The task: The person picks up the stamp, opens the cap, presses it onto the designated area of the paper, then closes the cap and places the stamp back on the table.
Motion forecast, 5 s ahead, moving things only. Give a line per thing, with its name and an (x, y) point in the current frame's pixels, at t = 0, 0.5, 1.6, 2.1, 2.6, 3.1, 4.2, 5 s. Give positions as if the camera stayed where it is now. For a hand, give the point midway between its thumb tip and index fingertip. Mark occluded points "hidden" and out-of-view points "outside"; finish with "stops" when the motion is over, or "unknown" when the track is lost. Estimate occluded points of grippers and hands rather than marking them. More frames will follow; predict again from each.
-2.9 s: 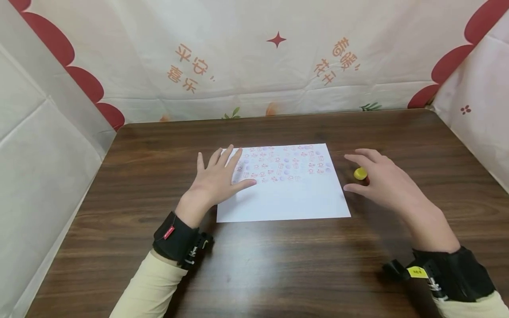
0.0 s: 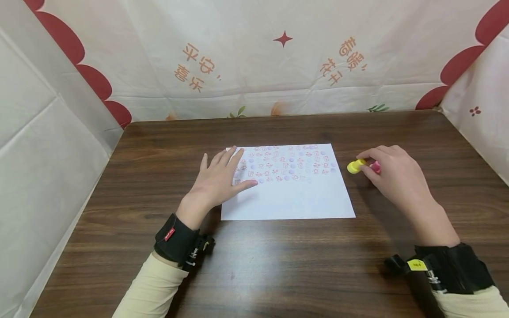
yellow stamp: (356, 165) (345, 163) (321, 165) (312, 165) (300, 171) (293, 178) (289, 183) (289, 185)
yellow stamp cap: (352, 169) (340, 165) (314, 166) (305, 166) (293, 171) (285, 178) (281, 182) (282, 185)
left hand: (257, 165) (262, 161) (267, 167) (272, 167) (284, 173) (293, 181) (293, 184) (292, 188)
right hand: (370, 165) (357, 164) (332, 165) (323, 166) (314, 173) (306, 179) (299, 184) (298, 186)

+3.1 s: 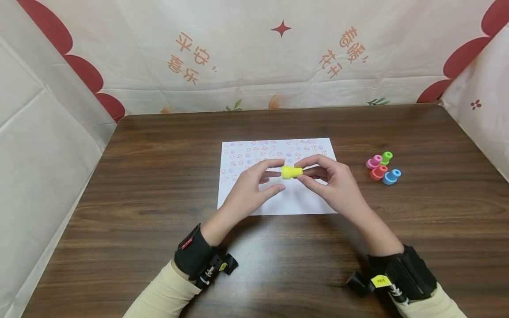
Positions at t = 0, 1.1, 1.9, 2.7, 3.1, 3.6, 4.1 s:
yellow stamp: (293, 172) (289, 177) (289, 179) (340, 158) (339, 158) (335, 160) (332, 161)
yellow stamp cap: (285, 172) (281, 177) (281, 179) (253, 170) (247, 171) (242, 172) (241, 173)
left hand: (293, 175) (293, 178) (292, 182) (264, 173) (258, 175) (254, 176) (252, 176)
right hand: (306, 173) (300, 177) (298, 180) (349, 158) (349, 158) (345, 158) (342, 156)

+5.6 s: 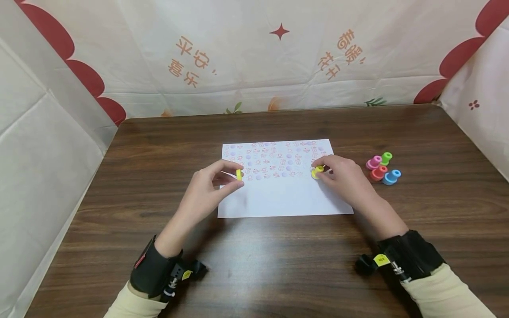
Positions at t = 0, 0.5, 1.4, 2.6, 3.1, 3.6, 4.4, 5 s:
yellow stamp: (317, 171) (317, 171) (317, 172) (316, 171) (319, 164) (311, 159) (293, 171) (291, 169)
yellow stamp cap: (239, 175) (240, 169) (246, 170) (253, 174) (262, 175) (268, 174) (278, 173) (281, 170)
left hand: (250, 177) (251, 173) (257, 173) (264, 177) (272, 178) (280, 177) (290, 175) (293, 171)
right hand: (324, 172) (323, 173) (323, 175) (321, 176) (324, 168) (316, 162) (297, 173) (296, 171)

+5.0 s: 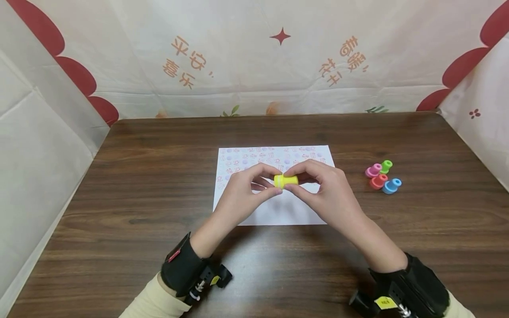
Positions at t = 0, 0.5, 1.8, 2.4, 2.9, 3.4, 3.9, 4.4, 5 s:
yellow stamp: (287, 181) (284, 184) (252, 176) (214, 161) (188, 159) (174, 167) (172, 173) (171, 176) (175, 185)
yellow stamp cap: (277, 181) (274, 185) (247, 178) (210, 164) (188, 164) (177, 171) (174, 176) (174, 181) (177, 189)
left hand: (289, 183) (289, 186) (259, 179) (223, 165) (198, 163) (186, 170) (183, 175) (182, 177) (184, 187)
right hand: (293, 184) (290, 185) (301, 181) (329, 176) (347, 174) (360, 173) (371, 172) (379, 172) (393, 171)

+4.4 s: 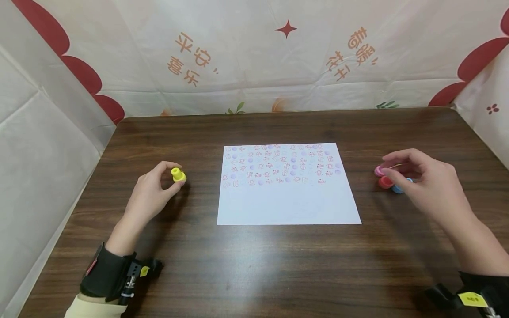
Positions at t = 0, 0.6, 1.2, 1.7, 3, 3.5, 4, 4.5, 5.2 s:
yellow stamp: (178, 175) (182, 184) (182, 190) stops
yellow stamp cap: (181, 179) (184, 187) (185, 194) stops
blue stamp: (400, 187) (400, 187) (400, 187) (400, 187) (400, 187) (400, 187) (403, 187) (403, 187) (412, 186)
left hand: (189, 175) (191, 185) (194, 192) (193, 192) (189, 192) stops
right hand: (390, 168) (404, 166) (415, 164) (416, 166) (412, 171) (408, 173) (408, 178) (408, 182) (416, 180)

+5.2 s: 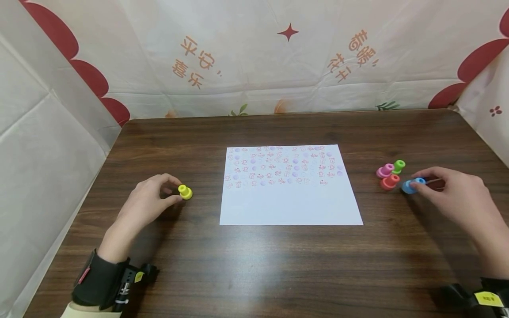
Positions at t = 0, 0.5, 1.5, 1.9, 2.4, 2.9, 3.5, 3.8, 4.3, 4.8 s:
blue stamp: (413, 185) (427, 180) (425, 168) (410, 165) (385, 167) (356, 177) (332, 186) (322, 191) (314, 193) (305, 196)
left hand: (189, 191) (184, 184) (194, 174) (201, 172) (213, 174) (223, 181) (235, 188) (241, 189) (251, 194) (264, 198)
right hand: (418, 182) (437, 175) (440, 163) (424, 162) (393, 167) (363, 178) (340, 187) (330, 191) (323, 194) (313, 198)

